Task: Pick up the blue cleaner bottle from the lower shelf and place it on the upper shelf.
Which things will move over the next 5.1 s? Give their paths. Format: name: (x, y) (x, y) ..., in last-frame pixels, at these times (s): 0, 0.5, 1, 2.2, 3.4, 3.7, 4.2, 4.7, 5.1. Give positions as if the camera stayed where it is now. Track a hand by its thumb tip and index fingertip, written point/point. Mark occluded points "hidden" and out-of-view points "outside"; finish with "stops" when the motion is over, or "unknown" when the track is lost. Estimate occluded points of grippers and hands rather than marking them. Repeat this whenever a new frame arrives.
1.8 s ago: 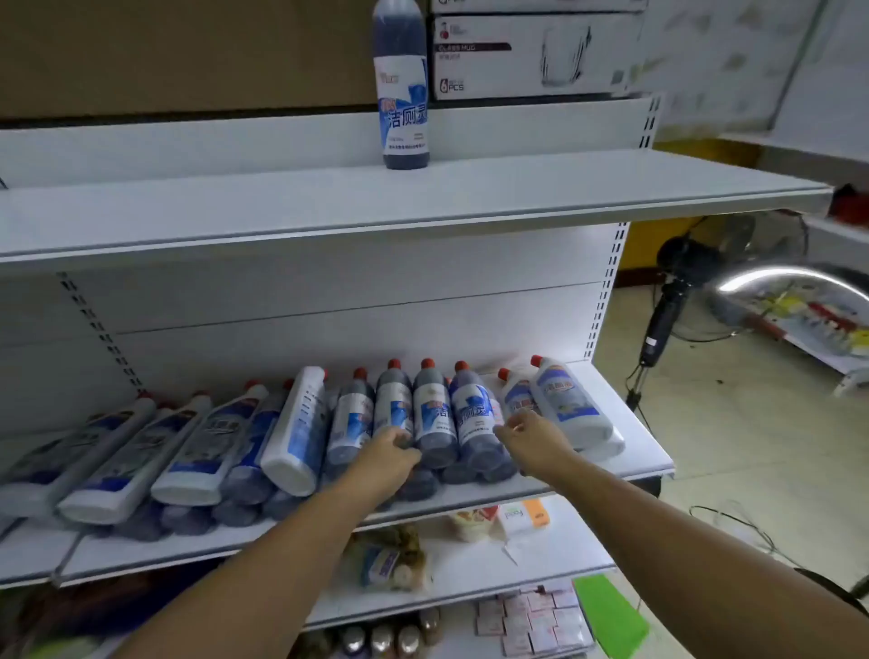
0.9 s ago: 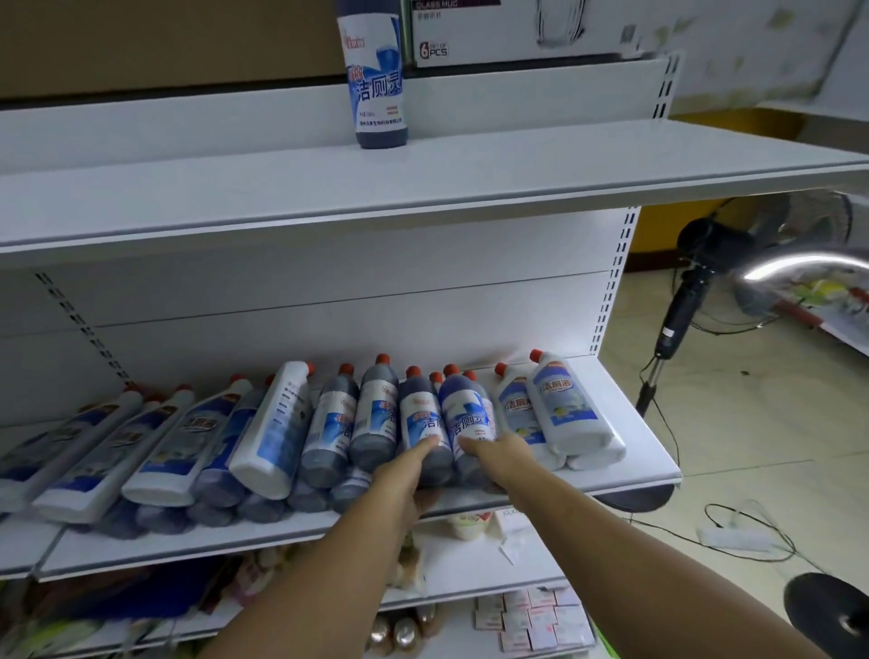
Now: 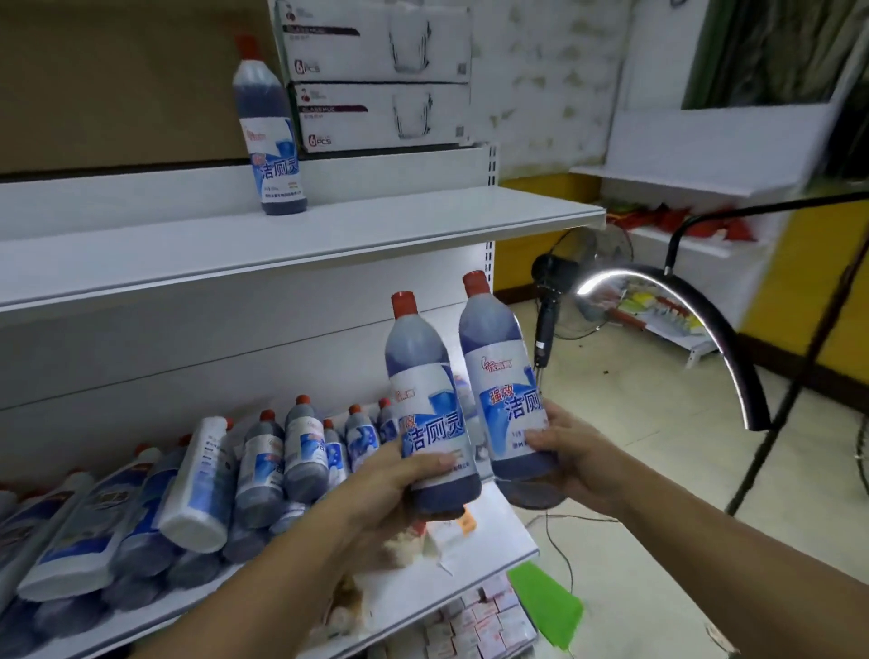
blue cleaner bottle with white label: (428, 408) (423, 296) (238, 53) (217, 141) (221, 147) stops
blue cleaner bottle with white label: (502, 380) (540, 241) (424, 85) (321, 137) (321, 144) stops
left hand: (460, 468)/(457, 446) (461, 403)/(450, 354) (305, 170)/(291, 129) (248, 210)/(225, 167) (225, 203)/(195, 201) (250, 224)/(236, 201) (296, 435)/(292, 398) (269, 477)/(252, 477) (297, 480)/(247, 475)
right hand: (516, 454)/(496, 407) (563, 350)/(520, 280) (427, 160)/(412, 133) (318, 192)/(328, 155) (324, 201)/(320, 157) (320, 250)/(303, 198) (384, 420)/(367, 383) (315, 456)/(329, 457) (280, 465)/(309, 461)

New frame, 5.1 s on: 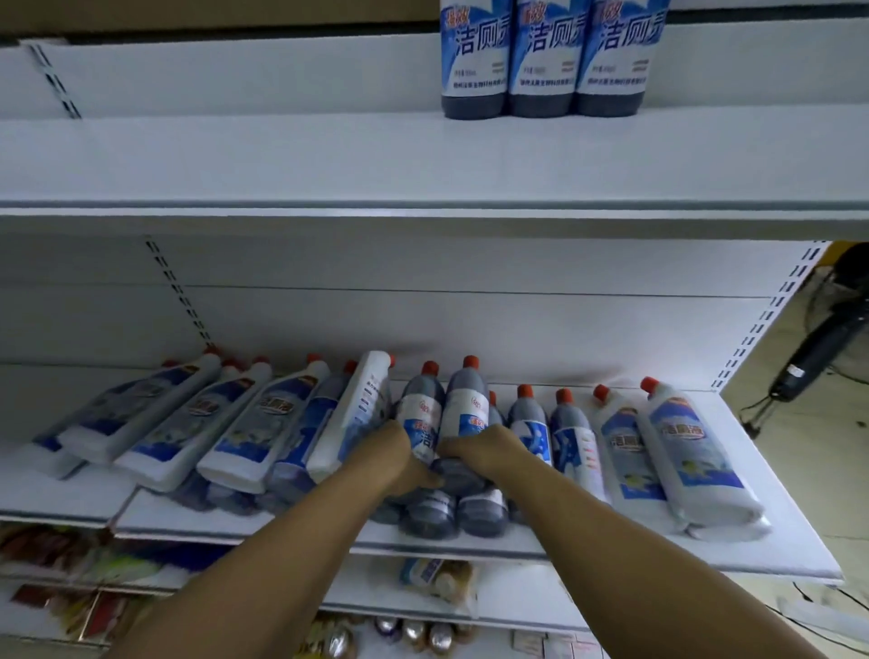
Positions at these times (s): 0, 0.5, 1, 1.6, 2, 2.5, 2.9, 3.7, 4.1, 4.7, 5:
blue cleaner bottle with white label: (418, 421) (424, 441) (489, 472) (583, 518) (594, 95) outside (467, 5) outside outside outside outside
blue cleaner bottle with white label: (464, 421) (482, 432) (587, 488) (780, 533) outside outside outside outside outside outside outside
left hand: (449, 471)/(397, 435) (455, 489)/(437, 469) (555, 634)/(502, 510) outside/(660, 646) unknown
right hand: (434, 443)/(464, 444) (475, 422)/(499, 430) (599, 575)/(572, 524) outside/(817, 597) unknown

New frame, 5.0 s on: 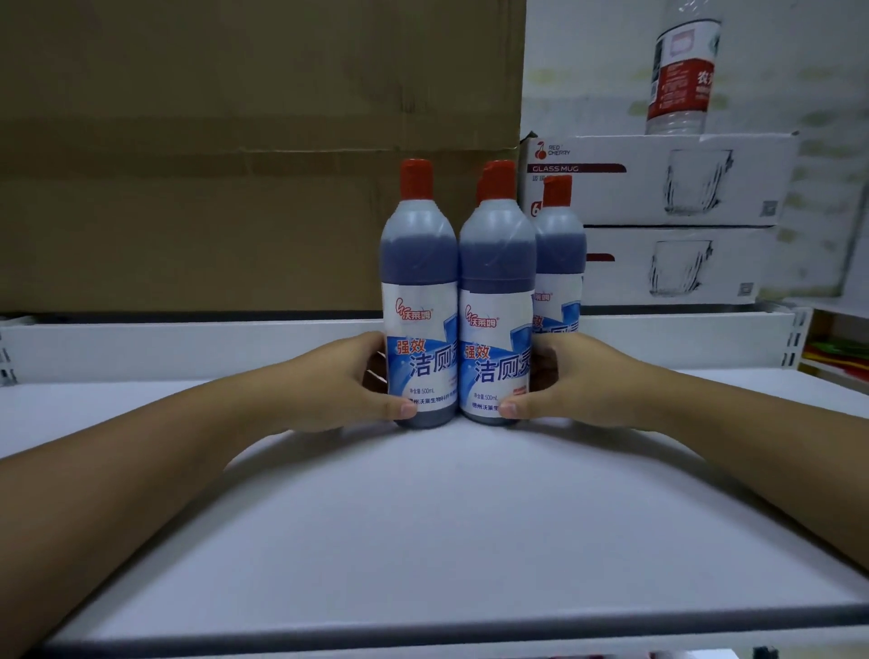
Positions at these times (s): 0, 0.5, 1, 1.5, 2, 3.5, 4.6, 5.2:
blue cleaner bottle with white label: outside outside outside outside outside outside (427, 332) (410, 317)
blue cleaner bottle with white label: outside outside outside outside outside outside (567, 290) (571, 299)
left hand: (423, 410)/(418, 355) (405, 389)/(385, 334) outside outside outside unknown
right hand: (489, 408)/(484, 360) (530, 420)/(525, 384) outside outside outside unknown

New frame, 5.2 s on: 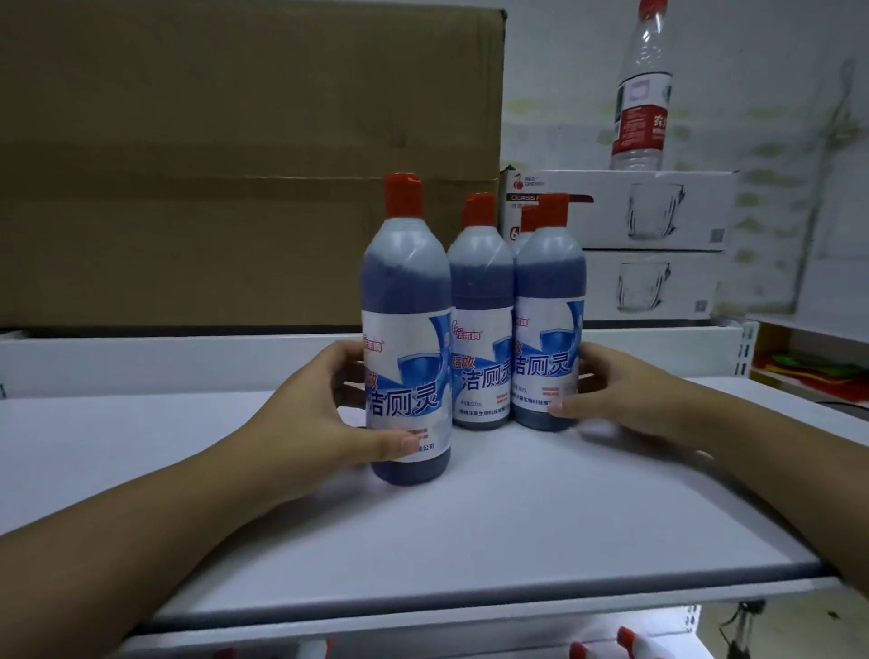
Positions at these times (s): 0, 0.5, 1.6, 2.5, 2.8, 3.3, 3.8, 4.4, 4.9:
blue cleaner bottle with white label: (549, 314) (544, 312) (559, 412) (559, 412) (559, 412) (559, 412) (559, 412) hidden hidden
blue cleaner bottle with white label: outside outside outside outside outside outside outside (502, 348) (515, 338)
blue cleaner bottle with white label: outside outside outside outside outside outside outside (574, 334) (568, 327)
left hand: (427, 446)/(398, 354) (426, 437)/(402, 357) outside outside outside outside unknown
right hand: (544, 413)/(535, 359) (543, 410)/(542, 350) outside outside outside unknown

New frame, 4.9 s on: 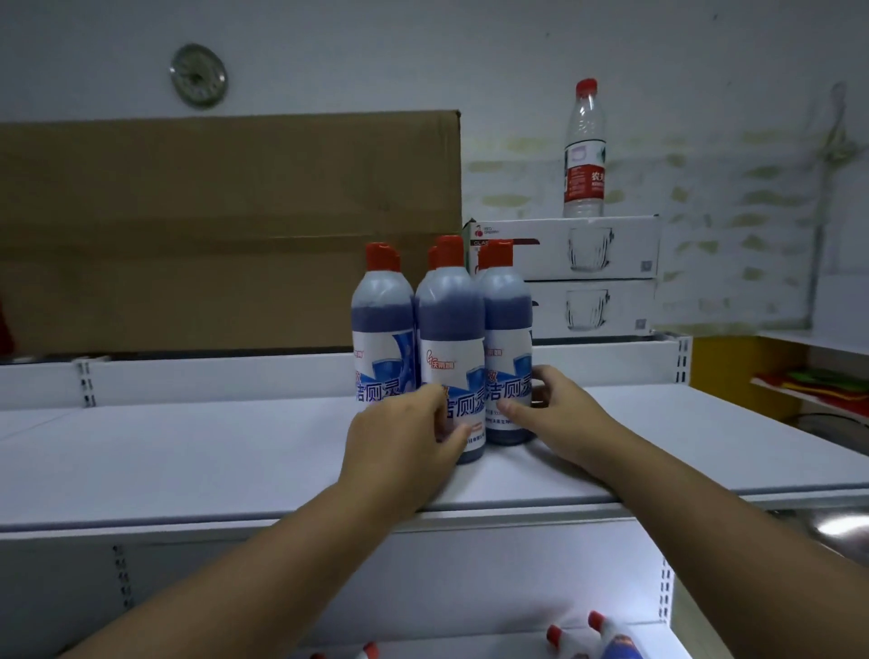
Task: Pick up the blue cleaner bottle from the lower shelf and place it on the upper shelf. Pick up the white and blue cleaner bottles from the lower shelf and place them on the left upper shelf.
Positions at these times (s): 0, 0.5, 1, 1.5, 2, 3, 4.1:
left hand: (477, 418)/(443, 410) (452, 410)/(443, 400) (461, 459)/(456, 459) outside outside outside unknown
right hand: (494, 398)/(510, 366) (494, 412)/(506, 364) (543, 397)/(546, 397) outside outside outside outside

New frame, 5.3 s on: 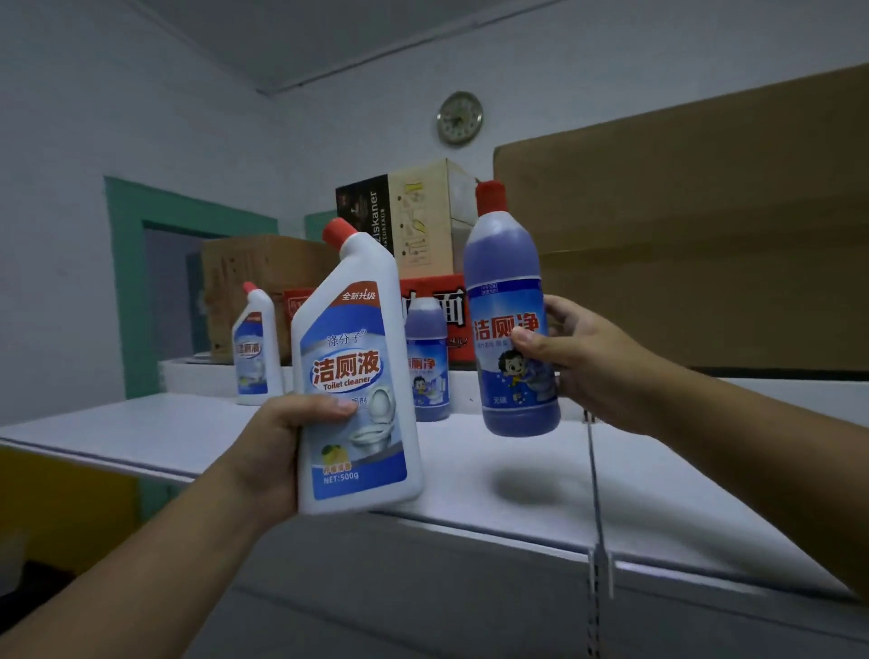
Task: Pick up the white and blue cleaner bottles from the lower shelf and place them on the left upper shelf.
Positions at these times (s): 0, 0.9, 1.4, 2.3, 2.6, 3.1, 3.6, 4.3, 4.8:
white angled-neck cleaner bottle: (353, 374) (267, 347) (187, 338) (211, 342) (220, 346) (229, 344) (207, 345) hidden hidden
purple-blue cleaner bottle with cartoon label: (508, 312) (458, 354) (459, 353) (459, 353) (459, 353) (459, 353) (459, 353) (459, 353) hidden
left hand: (351, 447)/(383, 389) (271, 354)/(284, 353) (176, 349)/(197, 334) (203, 355)/(218, 340) (211, 360)/(223, 345) (214, 381)/(222, 361) (203, 346)/(203, 337) outside unknown
right hand: (513, 339)/(498, 309) (428, 315)/(448, 319) (205, 338)/(227, 352) (166, 419)/(185, 403) (171, 420)/(185, 405) (181, 423)/(191, 410) (185, 420)/(215, 413) outside unknown

